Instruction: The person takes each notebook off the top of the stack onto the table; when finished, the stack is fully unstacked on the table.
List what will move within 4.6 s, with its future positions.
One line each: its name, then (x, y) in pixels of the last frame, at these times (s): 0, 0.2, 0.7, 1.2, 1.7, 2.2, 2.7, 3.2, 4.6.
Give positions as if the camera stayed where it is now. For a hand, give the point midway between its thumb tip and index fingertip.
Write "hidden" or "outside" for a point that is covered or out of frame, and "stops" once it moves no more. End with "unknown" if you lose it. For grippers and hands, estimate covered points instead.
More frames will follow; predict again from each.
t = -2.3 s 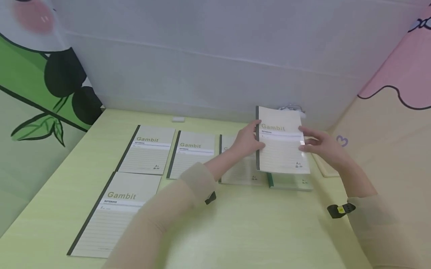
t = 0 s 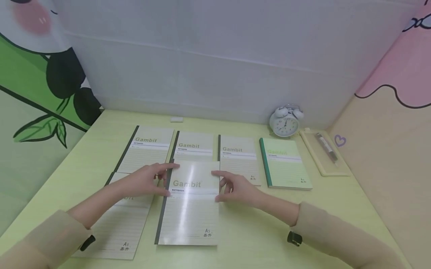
white Gambit notebook with black spine: (191, 201) (187, 211) (179, 218) (178, 221) (187, 220) stops
left hand: (171, 180) (167, 189) (163, 197) (164, 194) (184, 171) (222, 152) (251, 152) (261, 158) (267, 157)
right hand: (207, 186) (203, 195) (197, 203) (201, 199) (230, 173) (270, 150) (288, 147) (293, 154) (301, 151)

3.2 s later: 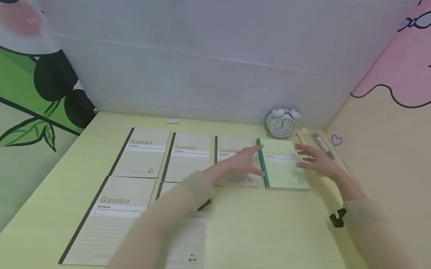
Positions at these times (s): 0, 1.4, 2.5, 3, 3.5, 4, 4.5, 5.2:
green Gambit notebook: (282, 164) (287, 161) (280, 141) (271, 155) (258, 179) (243, 207) (240, 225) (239, 228)
left hand: (258, 158) (264, 157) (254, 128) (245, 140) (232, 163) (220, 189) (215, 205) (218, 203)
right hand: (289, 154) (297, 150) (295, 133) (286, 140) (270, 160) (254, 185) (248, 202) (250, 203)

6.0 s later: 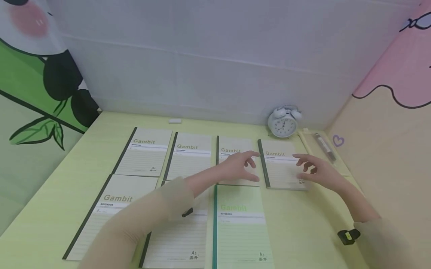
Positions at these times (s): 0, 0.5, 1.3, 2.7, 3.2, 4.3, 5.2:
white Gambit notebook with dark spine: (283, 164) (283, 164) (284, 164) (300, 162) (306, 183) (300, 225) (299, 227)
right hand: (288, 166) (294, 158) (289, 163) (307, 151) (313, 165) (305, 203) (299, 204)

